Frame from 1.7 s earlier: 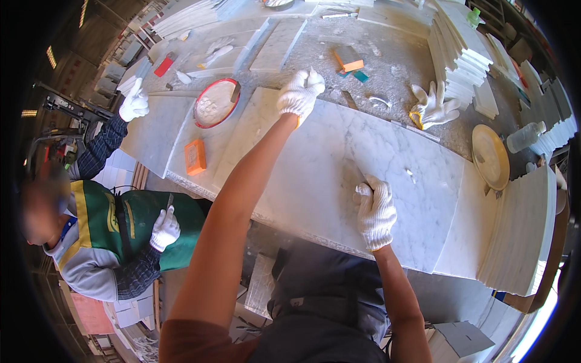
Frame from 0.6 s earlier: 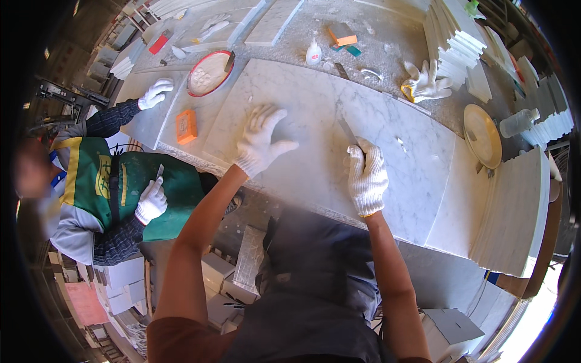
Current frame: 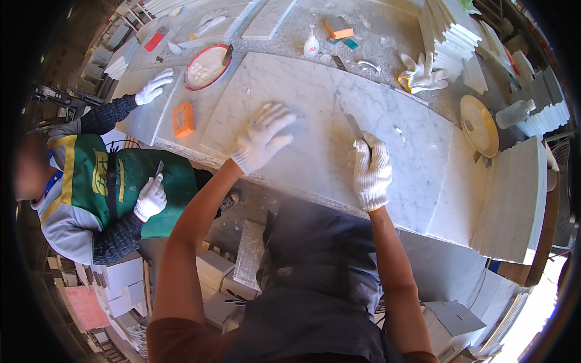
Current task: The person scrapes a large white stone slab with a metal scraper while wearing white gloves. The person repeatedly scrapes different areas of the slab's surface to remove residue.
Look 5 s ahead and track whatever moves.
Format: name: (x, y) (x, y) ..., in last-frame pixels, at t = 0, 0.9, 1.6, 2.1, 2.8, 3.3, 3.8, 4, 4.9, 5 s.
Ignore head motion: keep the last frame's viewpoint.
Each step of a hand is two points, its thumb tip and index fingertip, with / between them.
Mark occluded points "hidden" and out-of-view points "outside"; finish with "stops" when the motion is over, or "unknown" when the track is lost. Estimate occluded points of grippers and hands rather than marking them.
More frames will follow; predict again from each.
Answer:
metal scraper blade: (355, 128) (373, 130) (338, 112) (296, 109) (293, 112) (287, 120) (289, 119) (289, 109) (294, 139) (318, 126)
left hand: (288, 134)/(289, 112) (284, 99)/(272, 76) (314, 200)/(325, 174) (263, 141)/(259, 129) stops
right hand: (359, 145)/(364, 137) (376, 146)/(383, 138) (349, 130)/(346, 116) (305, 126)/(298, 106) (309, 122)/(300, 109) (306, 129)/(293, 115) (309, 120)/(294, 112) (308, 117)/(293, 109) (317, 138)/(306, 129) (337, 143)/(328, 129)

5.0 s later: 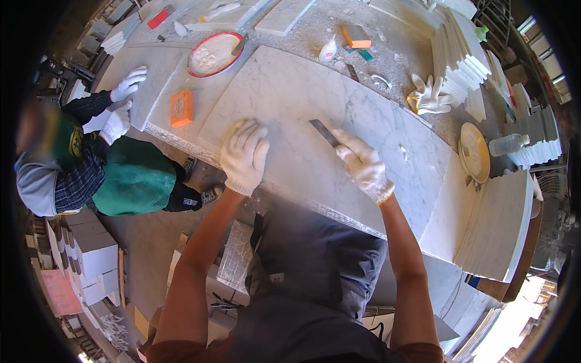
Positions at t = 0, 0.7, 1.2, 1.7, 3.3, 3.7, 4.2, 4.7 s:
metal scraper blade: (325, 133) (459, 233) (449, 236) (450, 218) (349, 214) (460, 218) (454, 221) (457, 224)
left hand: (266, 141)/(263, 129) (426, 218)/(436, 196) (316, 152)/(303, 124) (351, 205)/(353, 177) (348, 221)/(343, 218) (388, 245)/(407, 225) (412, 187)/(429, 168) (393, 231)/(412, 212)
right hand: (342, 154)/(335, 138) (446, 247)/(458, 241) (437, 248)/(453, 242) (440, 235)/(448, 225) (350, 231)/(348, 213) (448, 225)/(449, 221) (443, 228)/(447, 223) (447, 230)/(451, 225)

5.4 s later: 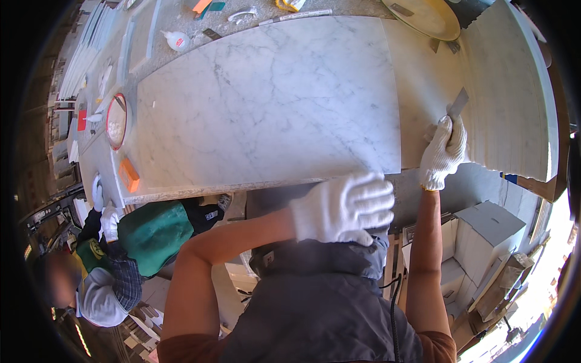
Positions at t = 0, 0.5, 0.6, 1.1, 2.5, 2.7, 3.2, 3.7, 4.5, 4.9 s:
left hand: (359, 239)/(383, 207) (359, 244)/(380, 210) (349, 195)/(364, 163) (362, 156)/(369, 126) (337, 177)/(338, 155) (348, 144)/(350, 117) (357, 142)/(346, 111) (334, 149)/(322, 133) (347, 143)/(342, 118) (310, 175)/(304, 157)

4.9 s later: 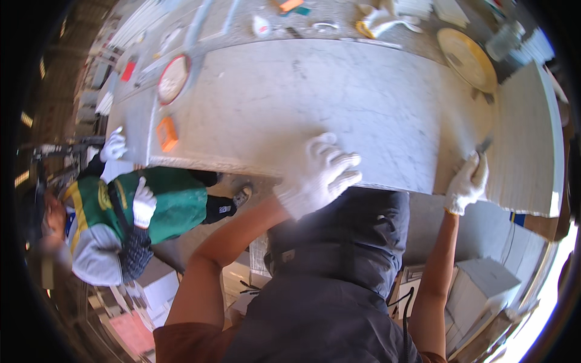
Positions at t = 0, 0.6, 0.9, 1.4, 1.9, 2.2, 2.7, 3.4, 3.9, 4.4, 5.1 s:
metal scraper blade: (483, 147) (487, 144) (489, 144) (484, 143) (435, 141) (444, 139) (471, 168) (484, 151) (477, 82) (469, 83) (466, 81)
large white marble slab: (318, 111) (318, 111) (318, 111) (318, 111) (318, 111) (319, 111) (338, 122) (335, 123) (341, 124) stops
left hand: (356, 177)/(355, 160) (212, 135)/(195, 125) (291, 108)/(281, 84) (212, 93)/(201, 91) (207, 92)/(199, 86) (209, 97)/(202, 90) (231, 96)/(218, 86) (229, 92)/(217, 82) (269, 45)/(237, 34) (268, 35)/(240, 28) (267, 31)/(249, 32)
right hand: (474, 156)/(478, 150) (479, 155)/(482, 148) (480, 153)/(484, 149) (475, 156)/(473, 150) (433, 157)/(436, 154) (441, 158)/(441, 155) (466, 184)/(462, 180) (480, 168)/(481, 153) (487, 95)/(486, 92) (482, 88)/(478, 91) (479, 85)/(474, 86)

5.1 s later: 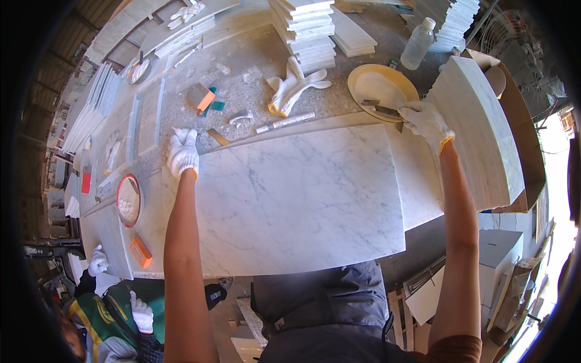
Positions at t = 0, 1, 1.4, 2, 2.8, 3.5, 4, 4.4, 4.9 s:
metal scraper blade: (388, 112) (243, 177) (191, 189) (188, 183) (186, 192) (178, 198) (185, 201) (184, 200) (180, 197)
small white glue bottle: (182, 135) (163, 248) (158, 254) (158, 253) (143, 247) stops
left hand: (194, 131)/(179, 135) (186, 233)/(179, 234) (180, 239)/(174, 241) (180, 239)/(174, 241) (164, 231)/(163, 233) (164, 231)/(163, 234) (165, 231)/(163, 233) stops
right hand: (401, 110)/(397, 112) (254, 172)/(256, 172) (200, 187)/(203, 184) (202, 184)/(203, 178) (193, 199)/(190, 188) (181, 204)/(179, 193) (190, 209)/(183, 198) (190, 208)/(185, 199) (189, 204)/(183, 194)

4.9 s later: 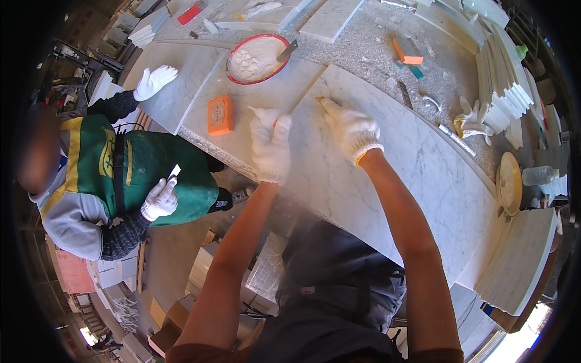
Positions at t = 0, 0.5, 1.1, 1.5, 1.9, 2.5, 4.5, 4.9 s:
metal scraper blade: (322, 103) (357, 128) (365, 140) (365, 142) (364, 141) (364, 141) (501, 190) (500, 183)
small white glue bottle: (267, 116) (278, 108) (292, 100) (295, 101) (296, 102) (295, 102) (253, 120) (266, 121)
left hand: (284, 119)/(276, 112) (286, 115)/(272, 102) (285, 103)/(289, 90) (286, 101)/(294, 93) (288, 103)/(296, 94) (289, 104)/(294, 96) (265, 124)/(244, 108) (276, 124)/(259, 115)
right hand: (328, 117)/(325, 103) (360, 152)/(362, 129) (368, 166)/(370, 144) (368, 167)/(371, 145) (368, 166)/(371, 144) (367, 166)/(371, 146) (508, 199)/(504, 193) (501, 188)/(495, 181)

